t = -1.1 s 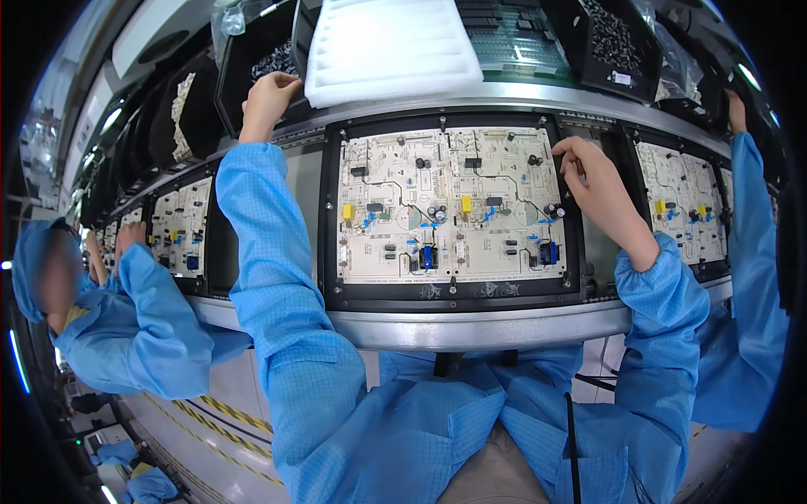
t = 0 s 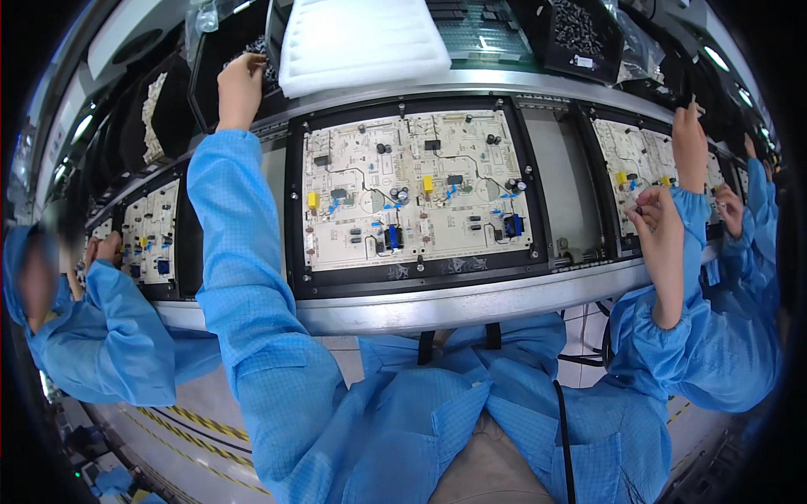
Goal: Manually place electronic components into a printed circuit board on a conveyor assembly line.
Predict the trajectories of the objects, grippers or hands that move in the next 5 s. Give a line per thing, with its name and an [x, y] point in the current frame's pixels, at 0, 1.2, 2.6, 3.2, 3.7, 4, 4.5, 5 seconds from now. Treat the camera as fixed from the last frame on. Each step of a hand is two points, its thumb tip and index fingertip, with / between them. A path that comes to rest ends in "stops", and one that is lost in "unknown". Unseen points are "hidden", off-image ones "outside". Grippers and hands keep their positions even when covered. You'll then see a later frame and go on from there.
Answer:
small black cylindrical capacitor: hidden [276, 55] [381, 170] [403, 162] [412, 151] [411, 152] [414, 152] [451, 163]
left hand: [256, 66]/[259, 57] [272, 58]/[293, 61] [381, 175]/[386, 157] [403, 168]/[407, 150] [410, 162]/[412, 145] [413, 163]/[414, 144] [415, 163]/[415, 145] [450, 172]/[452, 155]
right hand: [634, 211]/[644, 199] [642, 104]/[643, 99] [641, 153]/[640, 148] [598, 46]/[601, 42] [512, 9]/[515, 6] [500, 12]/[504, 10] [599, 88]/[602, 80] [605, 146]/[601, 138]

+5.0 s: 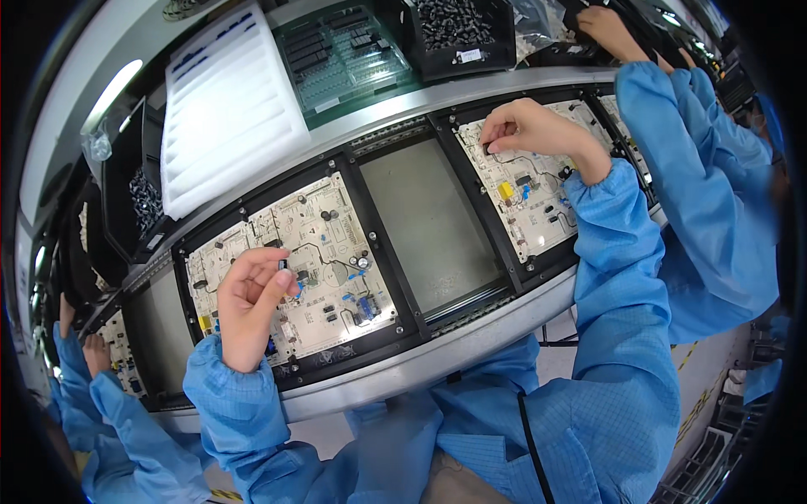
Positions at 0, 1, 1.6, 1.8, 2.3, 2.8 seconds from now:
small black cylindrical capacitor: [282, 265] [478, 221] [560, 226] [559, 219] [555, 215] hidden
left hand: [284, 275]/[283, 254] [479, 231]/[474, 213] [558, 239]/[557, 222] [559, 230]/[557, 216] [554, 226]/[548, 212] [555, 195]/[570, 184]
right hand: [493, 151]/[487, 142] [486, 154]/[482, 142] [523, 92]/[518, 83] [531, 86]/[527, 75] [529, 86]/[525, 79] [383, 57]/[369, 40]

